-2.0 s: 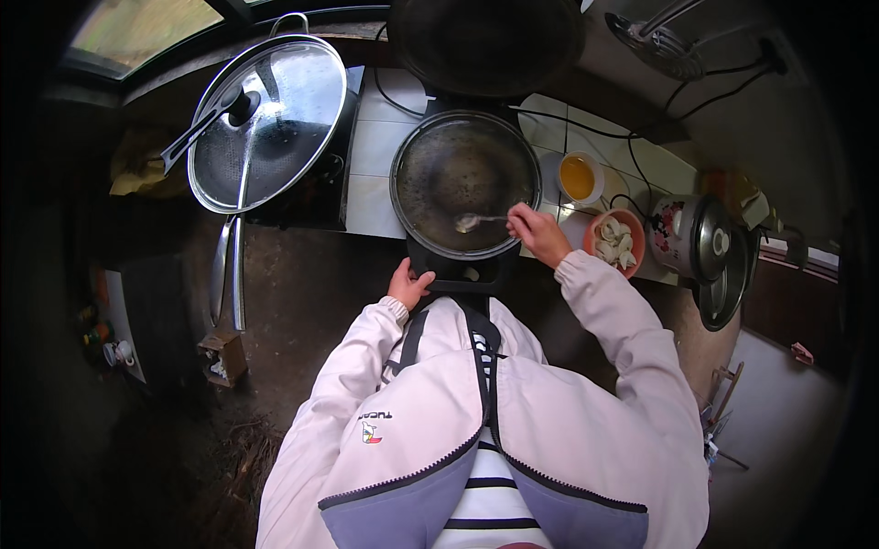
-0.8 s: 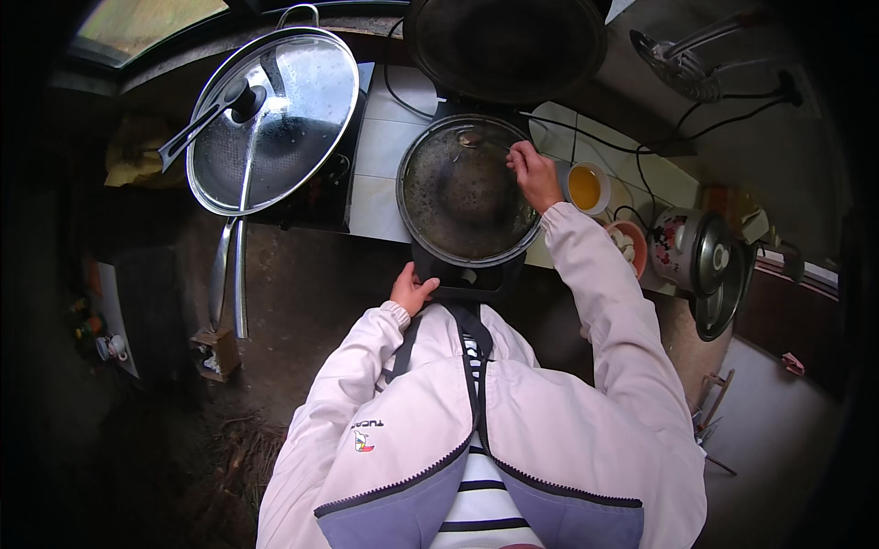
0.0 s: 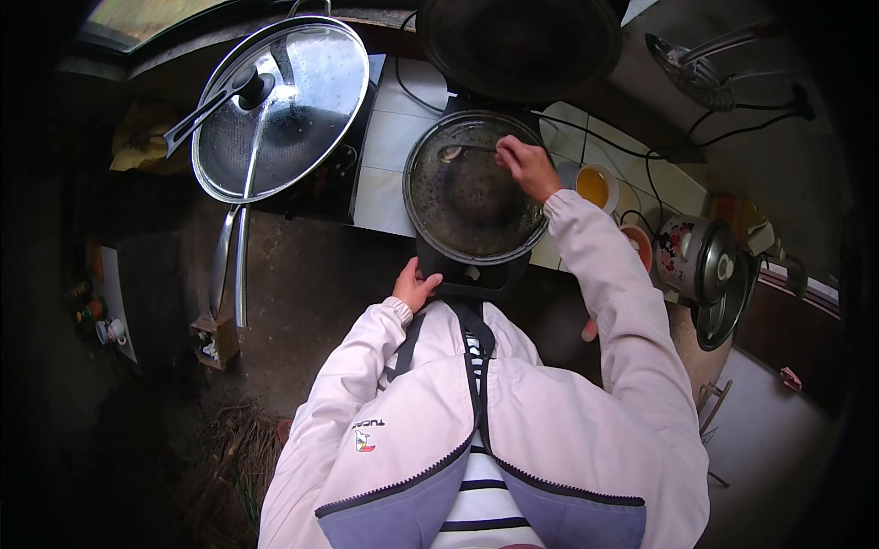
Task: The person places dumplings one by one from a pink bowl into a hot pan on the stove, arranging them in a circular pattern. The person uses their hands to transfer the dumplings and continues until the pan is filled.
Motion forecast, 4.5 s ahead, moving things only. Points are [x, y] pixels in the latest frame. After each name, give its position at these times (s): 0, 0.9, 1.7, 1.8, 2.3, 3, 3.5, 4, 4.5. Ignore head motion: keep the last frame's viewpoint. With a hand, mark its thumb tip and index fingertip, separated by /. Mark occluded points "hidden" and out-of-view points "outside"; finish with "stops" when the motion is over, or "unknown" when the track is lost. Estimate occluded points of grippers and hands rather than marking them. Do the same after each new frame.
metal spoon: [467, 148] [449, 155] [444, 154] [439, 163] [436, 204] [477, 156] [476, 147] [488, 151] [484, 170]
right hand: [500, 151]/[499, 149] [478, 148]/[478, 145] [452, 165]/[458, 166] [448, 177]/[455, 177] [457, 215]/[458, 220] [496, 168]/[497, 172] [496, 163]/[500, 164] [509, 164]/[510, 164] [509, 189]/[510, 185]

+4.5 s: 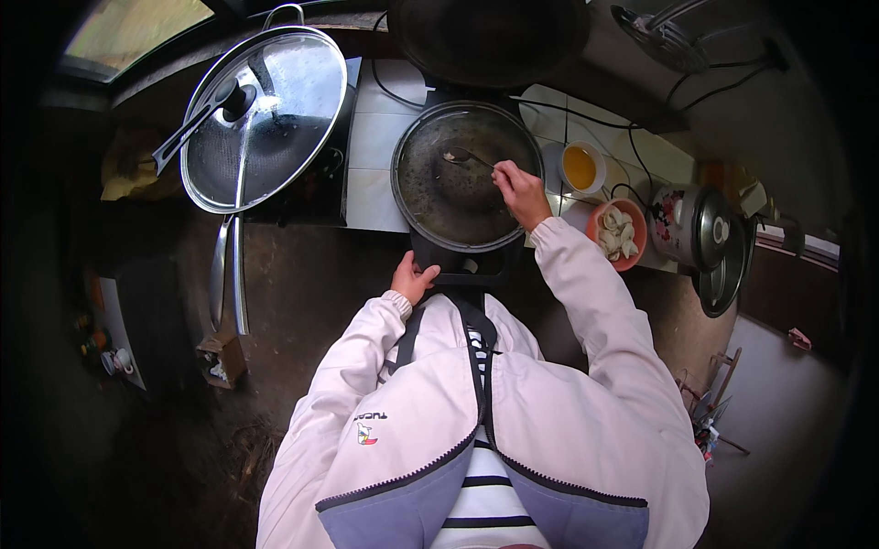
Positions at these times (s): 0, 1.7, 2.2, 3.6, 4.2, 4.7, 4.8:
metal spoon: [468, 158] [579, 174] stops
pink bowl with handle: [617, 233] [617, 233] [617, 233] [617, 233] [604, 226] [607, 249] [609, 253]
white dumpling: hidden hidden hidden [618, 245] [612, 241] [615, 262] [618, 267]
left hand: [437, 267]/[412, 248] [420, 261]/[406, 249] [419, 262]/[402, 246] [509, 275]/[503, 265] [577, 284]/[569, 276] [552, 293]/[546, 284] [549, 294]/[544, 285]
right hand: [495, 174]/[496, 171] [582, 184]/[581, 184] [507, 249]/[512, 244] [612, 256]/[625, 247] [608, 247]/[619, 239] [626, 260]/[617, 261] [631, 266]/[621, 265]

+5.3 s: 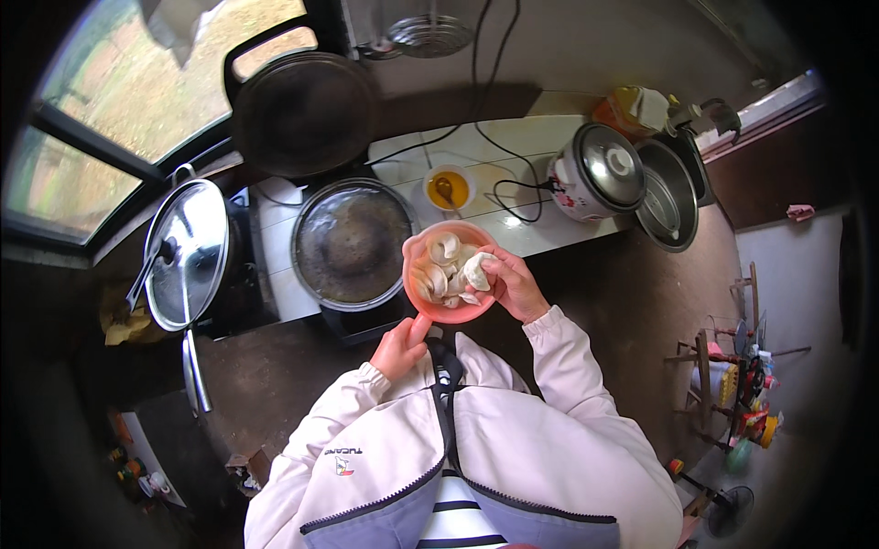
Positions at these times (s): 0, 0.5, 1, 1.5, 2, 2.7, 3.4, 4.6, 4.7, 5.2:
pink bowl with handle: [452, 272] [332, 321] [296, 330] [299, 329] [297, 328] [304, 328] [310, 321] [319, 323] stops
white dumpling: [477, 270] [366, 290] [362, 226] [356, 207] [345, 202] [334, 193] [339, 205] [369, 189] [369, 189] [363, 202]
left hand: [423, 347]/[416, 336] [354, 387]/[347, 375] [343, 393]/[336, 390] [354, 395]/[348, 391] [353, 393]/[350, 391] [357, 391]/[354, 387] [361, 386]/[358, 381] [369, 385]/[365, 380] stops
right hand: [486, 260]/[473, 254] [377, 282]/[369, 270] [374, 228]/[371, 224] [363, 212]/[364, 202] [352, 203]/[351, 196] [343, 194]/[332, 188] [350, 205]/[344, 194] [370, 194]/[374, 180] [370, 194]/[375, 180] [366, 188]/[366, 183]

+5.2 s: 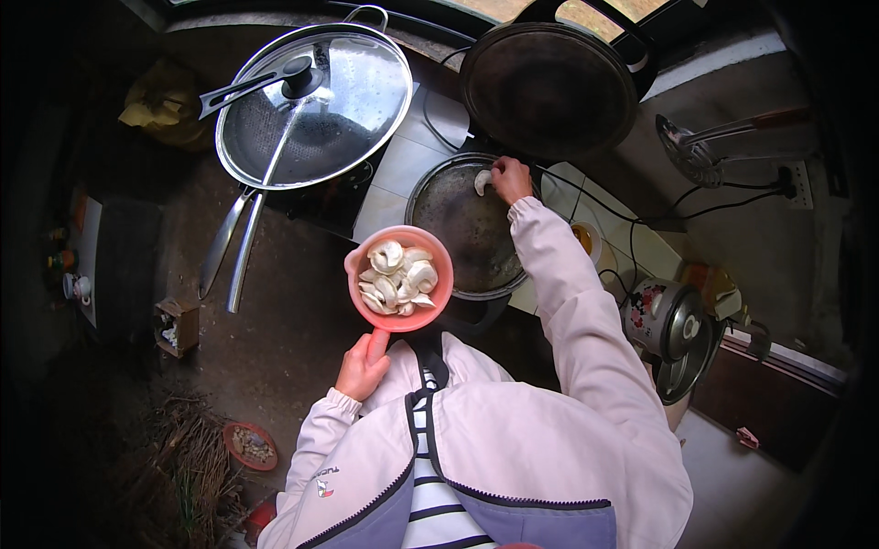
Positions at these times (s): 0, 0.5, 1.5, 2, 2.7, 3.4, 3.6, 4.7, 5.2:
pink bowl with handle: [400, 279] [400, 278] [405, 280] [408, 284] [424, 277] [432, 282] [429, 281] [423, 279] [413, 289]
white dumpling: hidden hidden hidden hidden hidden hidden [439, 267] [483, 225] [507, 190]
left hand: [385, 357]/[379, 350] [385, 357]/[380, 349] [388, 359]/[383, 349] [388, 363]/[384, 351] [396, 352]/[393, 339] [402, 357]/[397, 345] [401, 356]/[398, 341] [398, 357]/[393, 345] [393, 364]/[387, 354]
right hand: [490, 171]/[492, 166] [486, 181]/[488, 174] [484, 175]/[491, 170] [487, 175]/[492, 168] [428, 261]/[436, 242] [437, 273]/[431, 251] [446, 287]/[435, 269] [486, 237]/[492, 220] [508, 197]/[518, 186]

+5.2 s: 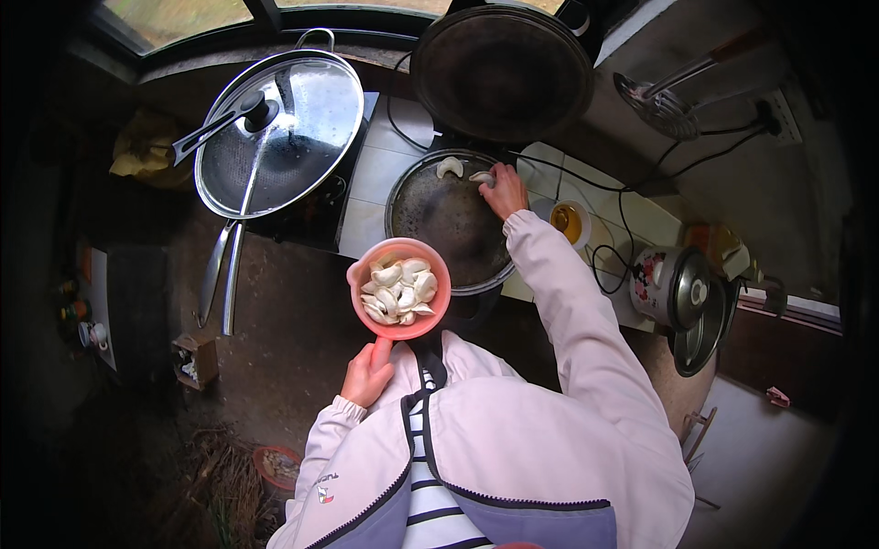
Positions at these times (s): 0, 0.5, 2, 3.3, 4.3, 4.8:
white dumpling: hidden hidden hidden hidden [505, 216] [490, 181]
right hand: [484, 183]/[493, 171] [481, 174]/[490, 162] [480, 171]/[482, 169] [472, 181]/[469, 176] [506, 221]/[506, 208] [494, 189]/[490, 176]

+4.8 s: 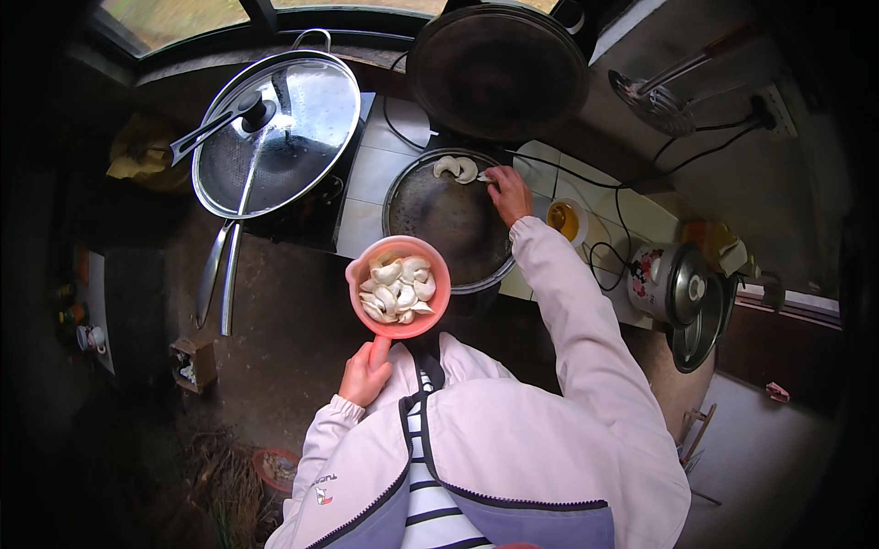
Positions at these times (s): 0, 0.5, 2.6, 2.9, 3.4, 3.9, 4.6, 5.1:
pink bowl with handle: [398, 287] [397, 285] [423, 285] [414, 281] stops
white dumpling: hidden hidden [429, 261] [506, 216] [497, 195] [495, 192] [496, 190] [502, 195]
right hand: [490, 186]/[487, 174] [489, 193]/[485, 181] [437, 270]/[430, 255] [506, 217]/[510, 204] [496, 193]/[503, 185] [498, 191]/[503, 186] [493, 190]/[502, 187] [501, 206]/[509, 198]

